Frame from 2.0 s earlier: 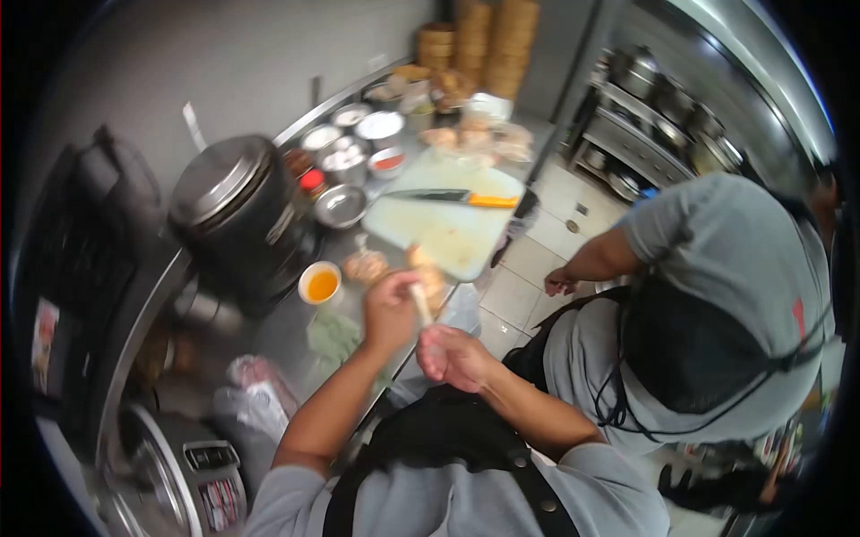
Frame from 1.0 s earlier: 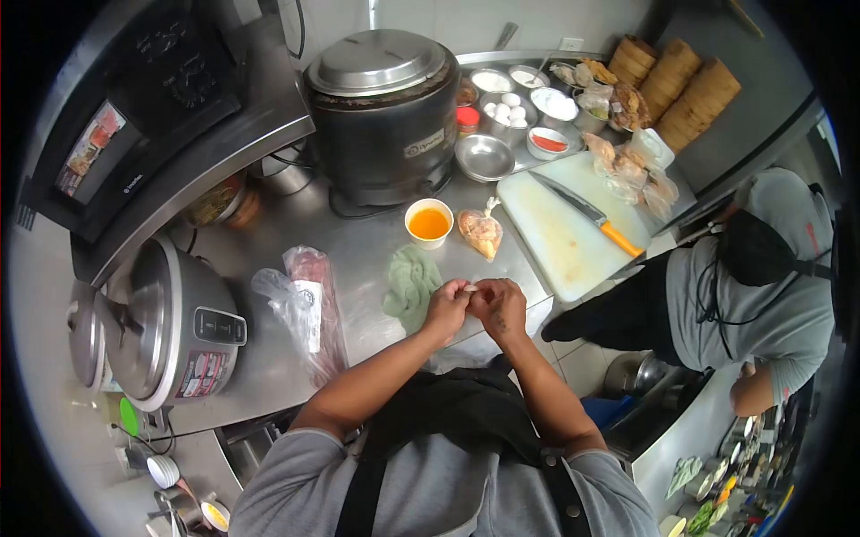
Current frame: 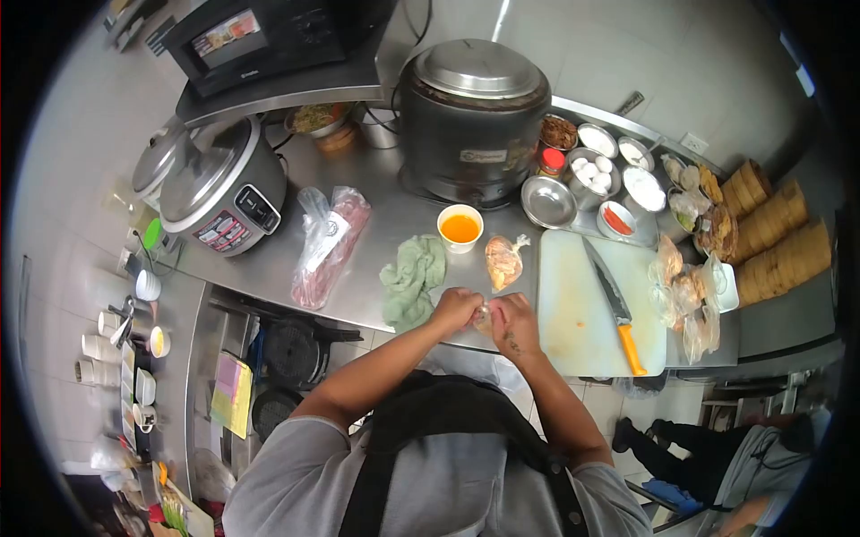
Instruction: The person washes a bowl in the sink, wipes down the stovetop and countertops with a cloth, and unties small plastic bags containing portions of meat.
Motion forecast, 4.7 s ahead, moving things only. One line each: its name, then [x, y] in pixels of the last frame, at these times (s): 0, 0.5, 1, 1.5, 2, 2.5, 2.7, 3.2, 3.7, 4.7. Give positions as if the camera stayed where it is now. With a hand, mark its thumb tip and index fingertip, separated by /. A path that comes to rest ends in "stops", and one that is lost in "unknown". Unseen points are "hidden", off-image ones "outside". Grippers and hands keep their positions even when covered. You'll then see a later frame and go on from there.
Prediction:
small plastic bag of meat: [484, 320] [493, 293] stops
small plastic bag of meat: [669, 255] [669, 255] [669, 255] [669, 255] [689, 245] [538, 302] [487, 324] [463, 310] [457, 309] [465, 312]
left hand: [482, 301]/[480, 307] [424, 267]/[415, 238] [439, 216]/[436, 220] [394, 203]/[392, 207] [484, 249]/[476, 235] [566, 316]/[568, 270] [512, 312]/[523, 293] [459, 310]/[470, 297] [453, 305]/[459, 294] [467, 317]/[466, 310]
right hand: [495, 308]/[494, 306] [511, 286]/[518, 281] [522, 334]/[540, 328] [658, 286]/[675, 282] [720, 240]/[719, 241] [579, 266]/[586, 261] [531, 298]/[541, 256] [481, 312]/[479, 296] [473, 304]/[472, 297] [477, 312]/[481, 316]

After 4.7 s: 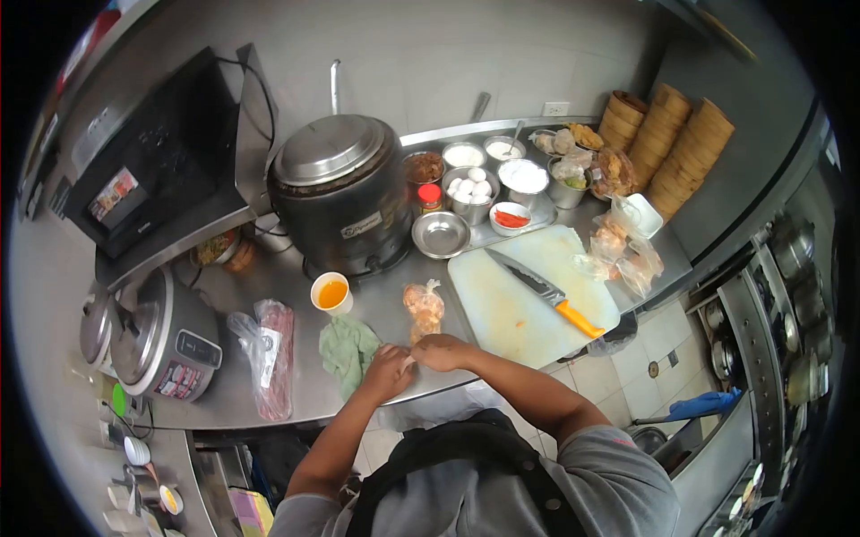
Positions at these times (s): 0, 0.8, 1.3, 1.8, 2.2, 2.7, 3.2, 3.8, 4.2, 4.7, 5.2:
small plastic bag of meat: [410, 365] [436, 363] [371, 353] [383, 377] [380, 350] [377, 318] stops
small plastic bag of meat: [645, 262] [645, 262] [645, 262] [645, 262] [645, 262] [645, 262] [660, 253] [435, 339] [414, 366] [417, 332] [421, 354]
left hand: [410, 370]/[407, 364] [442, 336]/[443, 332] [373, 351]/[375, 342] [379, 363]/[383, 362] [380, 356]/[380, 356] [371, 315]/[366, 309] [398, 324]/[394, 315] [438, 357]/[436, 332] [407, 370]/[403, 351] [404, 332]/[406, 327] [406, 354]/[408, 349]
right hand: [415, 361]/[422, 363] [456, 320]/[448, 323] [384, 357]/[380, 348] [387, 360]/[388, 356] [383, 367]/[381, 358] [602, 247]/[628, 234] [679, 233]/[681, 232] [446, 337]/[437, 316] [410, 364]/[399, 346] [441, 346]/[444, 355] [415, 347]/[414, 345]

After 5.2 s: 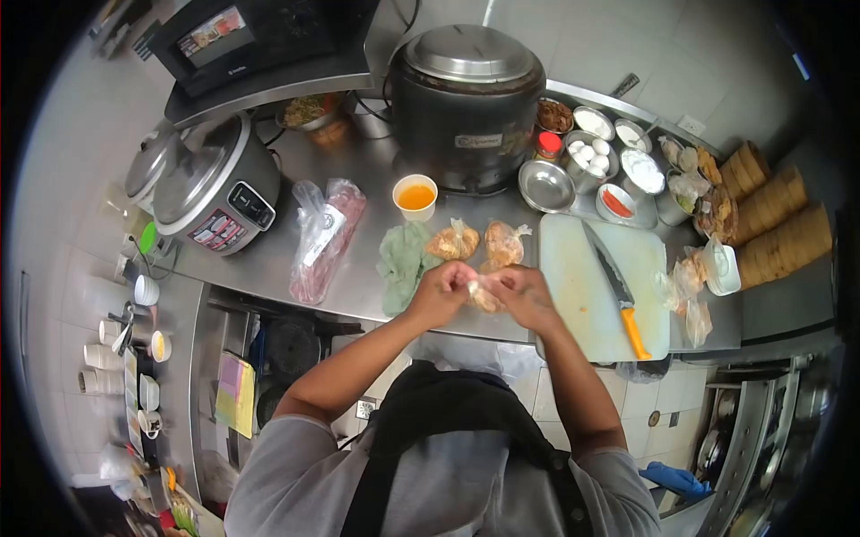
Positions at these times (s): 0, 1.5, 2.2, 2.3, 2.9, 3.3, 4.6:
small plastic bag of meat: [484, 294] [444, 293] [445, 278] [445, 275] [458, 273] stops
small plastic bag of meat: [696, 322] [696, 322] [696, 322] [696, 322] [694, 310] [689, 313] [510, 321]
green cloth: [404, 266] [404, 266] [404, 266] [404, 266] [431, 258] [414, 260] [414, 260]
left hand: [475, 288]/[479, 283] [450, 280]/[453, 279] [460, 282]/[458, 272] [459, 274]/[454, 269] [464, 273]/[468, 252] [580, 347]/[586, 269] [516, 325]/[519, 312]
right hand: [489, 285]/[488, 283] [457, 277]/[458, 273] [465, 285]/[465, 273] [509, 284]/[512, 273] [722, 314]/[720, 315] [725, 289]/[716, 285] [528, 326]/[527, 315]

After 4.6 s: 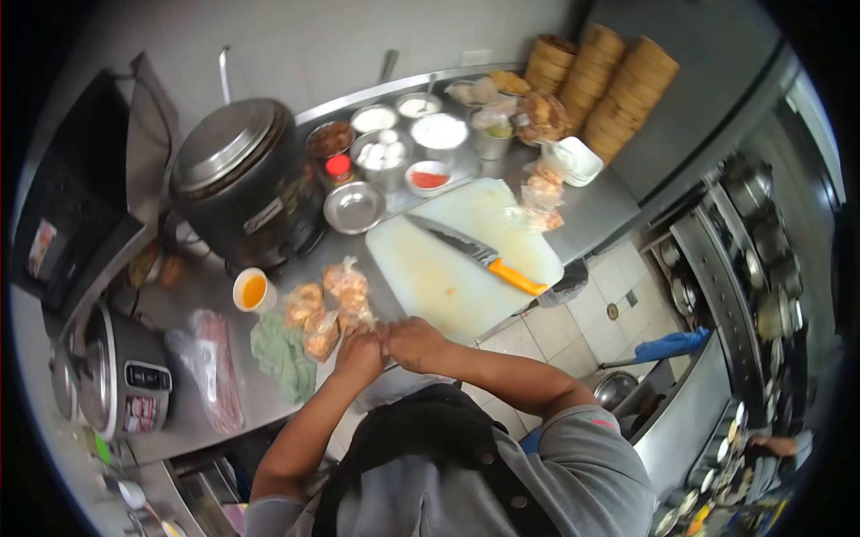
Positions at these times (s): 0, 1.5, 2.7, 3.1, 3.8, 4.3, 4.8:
small plastic bag of meat: [383, 349] hidden [344, 360] [354, 340] [325, 330] [320, 341] [320, 341]
small plastic bag of meat: [546, 179] [546, 179] [546, 179] [546, 179] [540, 174] [511, 140] [355, 355]
left hand: [387, 351]/[382, 338] [330, 328]/[331, 313] [320, 348]/[325, 347] [336, 332]/[329, 333] [328, 315]/[323, 297] [431, 301]/[385, 249] [356, 341]/[349, 320]
right hand: [394, 346]/[389, 337] [350, 347]/[352, 332] [330, 361]/[329, 351] [343, 306]/[344, 299] [553, 158]/[568, 148] [546, 129]/[539, 126] [343, 343]/[304, 310]

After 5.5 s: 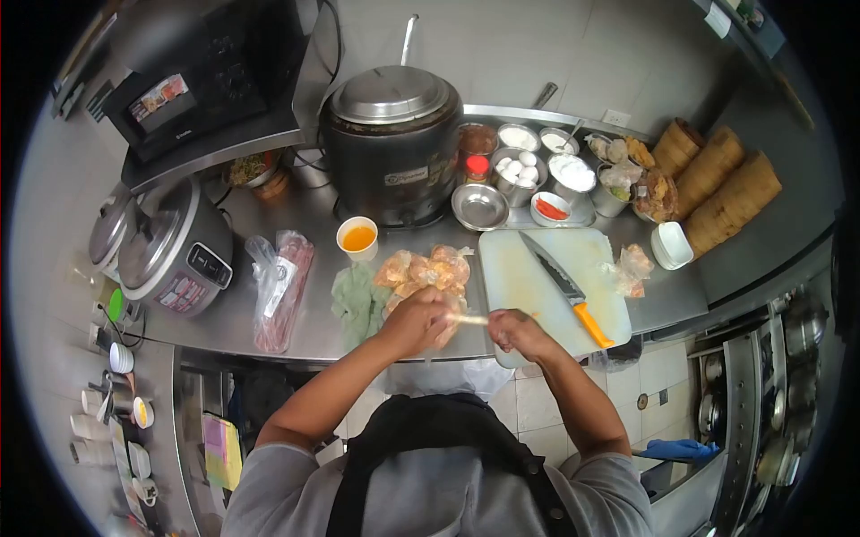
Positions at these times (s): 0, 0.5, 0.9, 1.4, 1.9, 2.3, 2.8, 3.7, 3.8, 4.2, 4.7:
small plastic bag of meat: [445, 326] [477, 360] [411, 339] [435, 348] [469, 316] [471, 300] [480, 302] hidden hidden hidden hidden
small plastic bag of meat: [634, 262] [634, 262] [634, 262] [634, 262] [634, 262] [634, 262] [651, 253] [440, 355] [433, 352] [476, 340] [539, 347]
left hand: [448, 321]/[451, 316] [484, 333]/[488, 328] [407, 328]/[412, 323] [431, 336]/[435, 337] [471, 313]/[480, 304] [481, 277]/[485, 269] [471, 289]/[473, 272] [457, 320]/[448, 309] [450, 321]/[442, 315] [478, 325]/[476, 321] [541, 318]/[545, 316]
right hand: [490, 329]/[494, 339] [494, 318]/[489, 320] [412, 339]/[410, 324] [440, 336]/[440, 330] [483, 306]/[482, 308] [592, 252]/[607, 243] [666, 242]/[667, 244] [447, 326]/[439, 301] [456, 328]/[458, 316] [506, 323]/[505, 335] [549, 313]/[541, 307]

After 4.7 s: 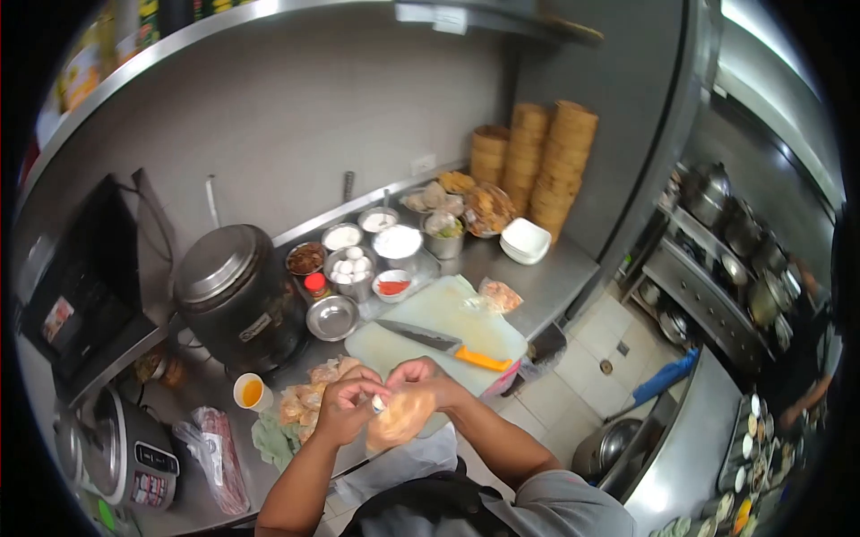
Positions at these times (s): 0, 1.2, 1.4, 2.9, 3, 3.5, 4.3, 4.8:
small plastic bag of meat: [400, 419] [352, 443] [356, 442] [327, 386] [329, 382] hidden hidden hidden
small plastic bag of meat: [499, 297] [499, 297] [499, 297] [499, 297] [503, 294] [495, 279] [354, 473] [358, 453]
left hand: [382, 398]/[384, 396] [342, 434]/[343, 433] [345, 435]/[345, 432] [333, 382]/[329, 376] [330, 387]/[327, 379] [353, 395]/[331, 370] [333, 444]/[328, 430] [347, 456]/[338, 447]
right hand: [394, 389]/[386, 387] [345, 429]/[349, 429] [348, 429]/[350, 429] [433, 323]/[439, 299] [477, 312]/[482, 282] [489, 261]/[489, 257] [339, 439]/[308, 421] [343, 460]/[351, 455]

